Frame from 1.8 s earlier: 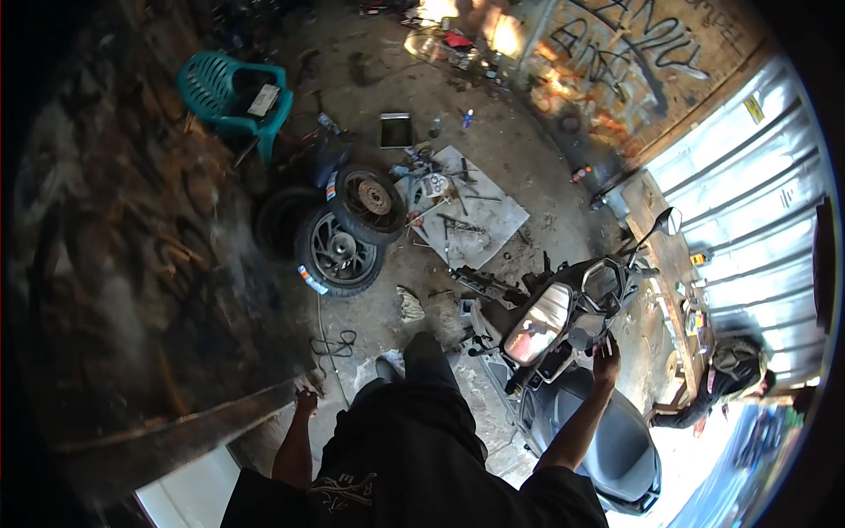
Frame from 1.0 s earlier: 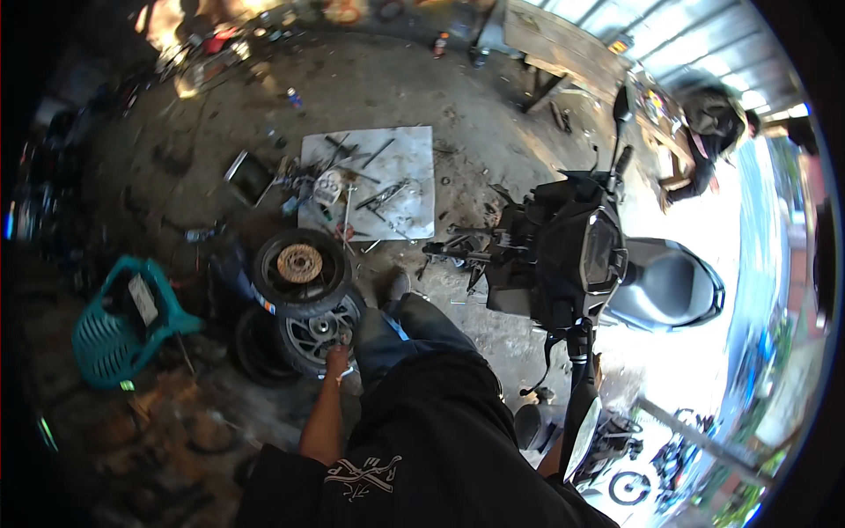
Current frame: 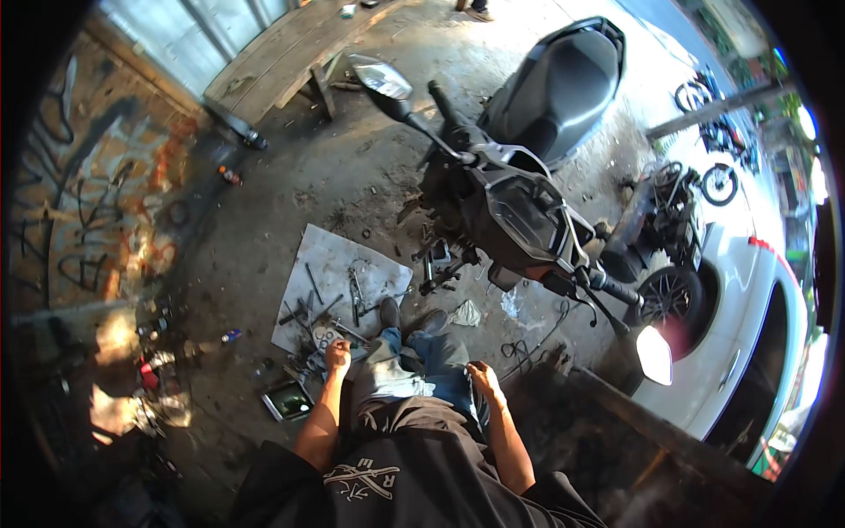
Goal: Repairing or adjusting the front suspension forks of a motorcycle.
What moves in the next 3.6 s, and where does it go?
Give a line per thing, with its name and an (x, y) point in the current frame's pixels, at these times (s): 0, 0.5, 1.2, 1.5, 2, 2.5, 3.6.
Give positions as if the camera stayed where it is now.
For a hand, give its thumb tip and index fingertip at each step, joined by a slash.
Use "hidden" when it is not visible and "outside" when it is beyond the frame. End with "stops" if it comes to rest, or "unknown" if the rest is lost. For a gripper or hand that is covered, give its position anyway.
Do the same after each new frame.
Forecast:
left hand: (348, 340)/(346, 343) (370, 371)/(366, 358) (400, 274)/(396, 261) (424, 253)/(419, 238) (368, 223)/(376, 226) (381, 148)/(408, 151) (451, 130)/(448, 144)
right hand: (467, 365)/(467, 364) (415, 405)/(428, 393) (417, 310)/(437, 302) (427, 294)/(449, 286) (514, 328)/(505, 320) (589, 358)/(577, 349) (633, 310)/(627, 321)

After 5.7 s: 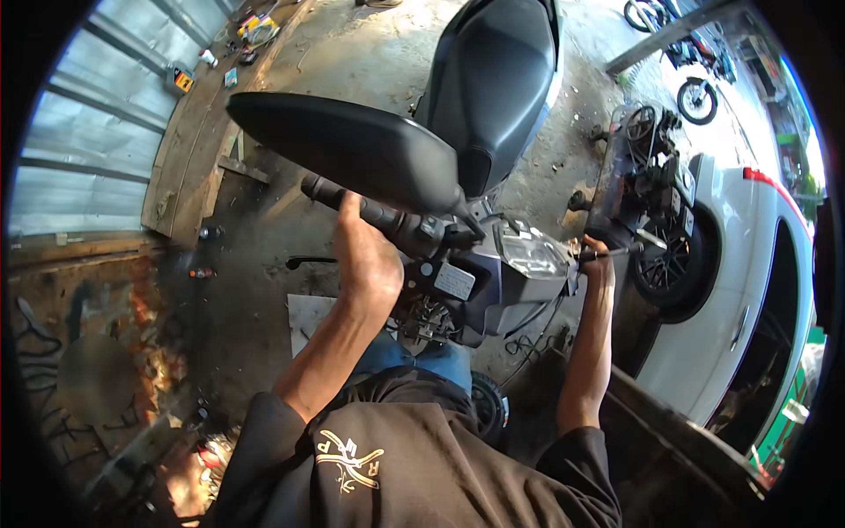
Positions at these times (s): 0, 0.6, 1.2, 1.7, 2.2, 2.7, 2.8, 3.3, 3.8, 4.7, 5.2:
scooter handlebar assembly with mirrors: (502, 271) (498, 271) (490, 256) (501, 271) (501, 274) (489, 255) (486, 255) (469, 250) (488, 273) (504, 292) (496, 308)
left hand: (352, 179)/(375, 171) (369, 178)/(379, 183) (362, 164)/(374, 171) (382, 179)/(390, 180) (369, 178)/(385, 188) (345, 159)/(358, 169) (345, 157)/(359, 169) (340, 162)/(354, 171) (393, 146)/(402, 155) (433, 156)/(436, 164) (421, 183)/(415, 180)
right hand: (586, 234)/(578, 239) (525, 305)/(516, 295) (489, 325)/(499, 308) (482, 274)/(496, 255) (517, 290)/(503, 280) (561, 296)/(549, 278) (566, 290)/(544, 264) (573, 285)/(553, 248) unknown

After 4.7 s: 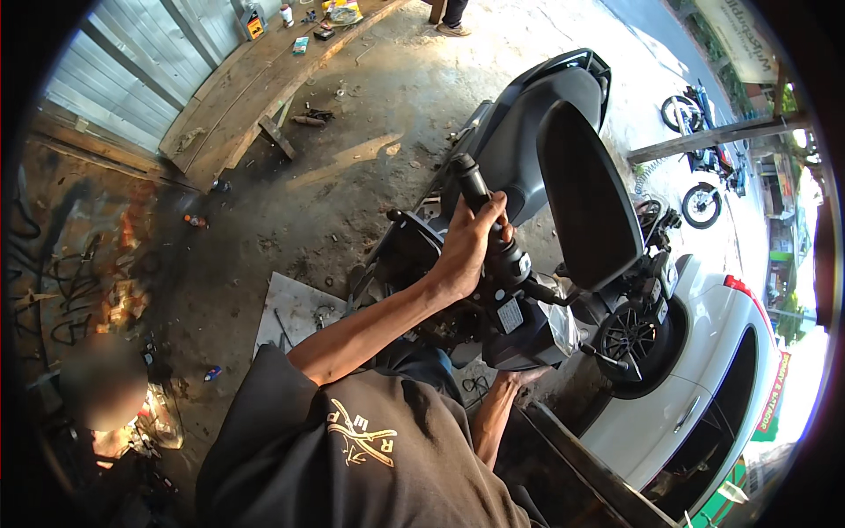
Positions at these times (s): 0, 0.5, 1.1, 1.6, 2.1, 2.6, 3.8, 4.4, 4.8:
scooter handlebar assembly with mirrors: (526, 317) (514, 323) (505, 329) (515, 320) (511, 305) (507, 313) (467, 262) stops
left hand: (501, 198)/(498, 204) (486, 215)/(476, 211) (488, 232)/(473, 216) (531, 215)/(508, 207) (504, 172)/(500, 178) (523, 184)/(520, 190) (399, 167)/(409, 172) (404, 138)/(395, 148) (410, 142)/(403, 151)

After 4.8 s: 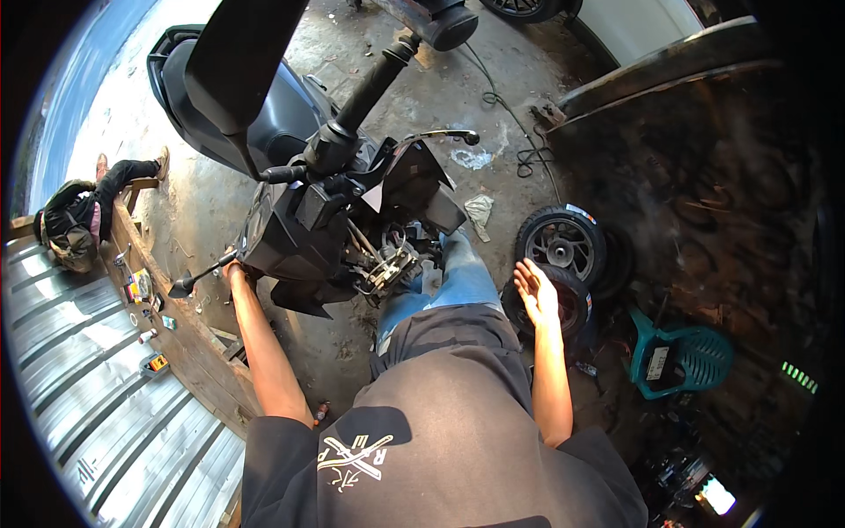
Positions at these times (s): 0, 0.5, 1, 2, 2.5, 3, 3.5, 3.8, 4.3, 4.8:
scooter handlebar assembly with mirrors: (297, 224) (323, 210) stops
scooter front suspension forks: hidden hidden (437, 254) (437, 254) (437, 254) (437, 254) (409, 262) (420, 253) stops
left hand: (228, 241)/(238, 246) (230, 302)/(222, 303) (347, 282)/(332, 276) (345, 265)/(330, 254) (387, 326)/(379, 316) (396, 305)/(390, 305) (379, 282)/(365, 281) (392, 262)/(390, 263) (402, 268)/(397, 268) (396, 263)/(393, 265)
right hand: (534, 267)/(526, 260) (502, 293)/(500, 292) (526, 278)/(517, 276) (486, 380)/(485, 375) (500, 314)/(501, 307) (469, 288)/(468, 269) (429, 276)/(429, 253) (435, 267)/(433, 250) (430, 258)/(426, 240) (432, 258)/(426, 235)

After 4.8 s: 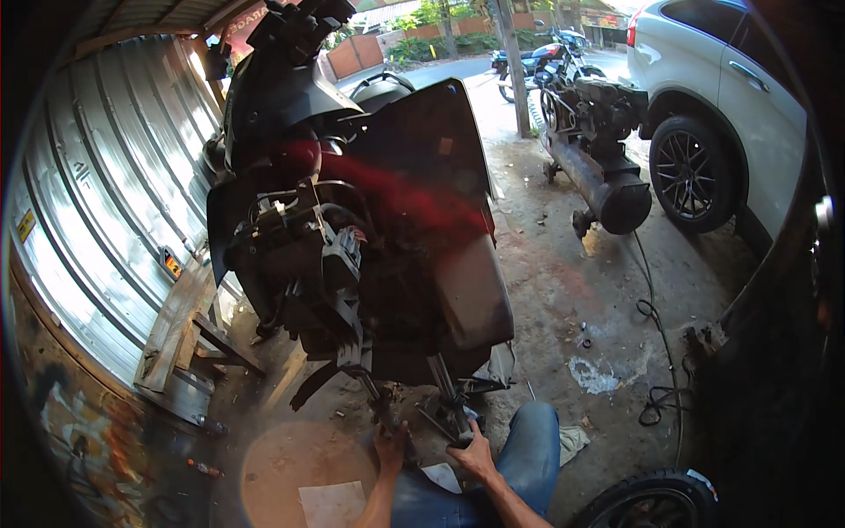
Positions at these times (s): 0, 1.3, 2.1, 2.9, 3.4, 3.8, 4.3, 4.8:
scooter front suspension forks: (416, 409) (420, 410) (424, 408) (424, 410) (425, 414) (445, 399) (489, 375) (503, 357)
left hand: (403, 423)/(399, 424) (412, 431)/(407, 436) (414, 433)/(413, 440) (416, 433)/(415, 442) (424, 429)/(425, 436) (430, 421)/(410, 418) outside outside
right hand: (449, 449)/(469, 421) (454, 449)/(465, 442) (460, 444)/(469, 442) (462, 445)/(473, 438) (467, 442)/(476, 435) (468, 444)/(482, 424) (485, 426)/(504, 412) (505, 405)/(503, 401)

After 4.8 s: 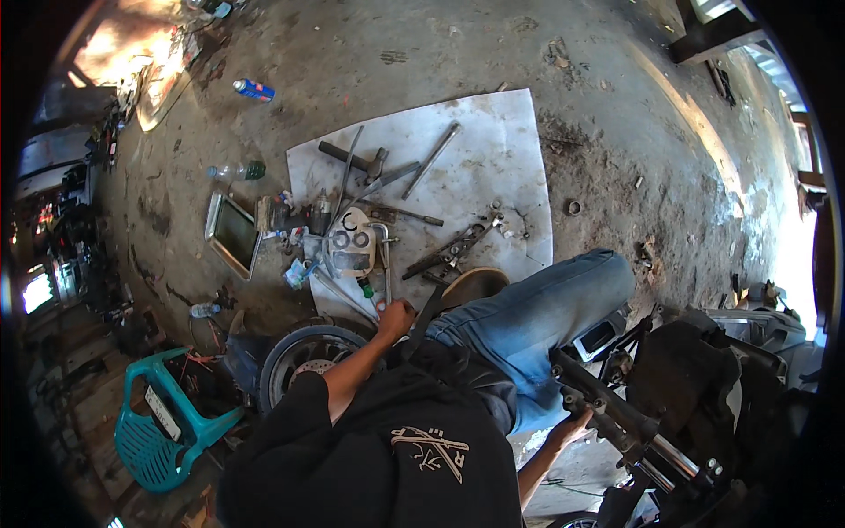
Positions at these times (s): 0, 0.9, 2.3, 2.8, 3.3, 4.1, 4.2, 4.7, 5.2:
scooter front suspension forks: (621, 422) (606, 328) (563, 278) (609, 348) (610, 412) (627, 414) stops
steel rod tool with socket end: (407, 214) (407, 214) (407, 214) (407, 214) (407, 214) outside outside (542, 511) (568, 455)
dark-handled hammer: (353, 160) (353, 160) (353, 160) (353, 160) (353, 160) hidden hidden hidden (503, 209)
left hand: (409, 308)/(409, 308) (621, 291)/(626, 278) (627, 286)/(638, 261) (432, 246)/(427, 238) (371, 166)/(373, 160) (587, 135)/(581, 125) (592, 135)/(586, 124) (508, 175)/(505, 159) (522, 298)/(528, 270)
right hand: (584, 409)/(587, 403) (575, 381)/(580, 383) (563, 327)/(559, 334) (564, 340)/(574, 342) (577, 435)/(579, 428) (546, 524)/(555, 516) outside (553, 506)/(565, 505) (552, 467)/(558, 452)

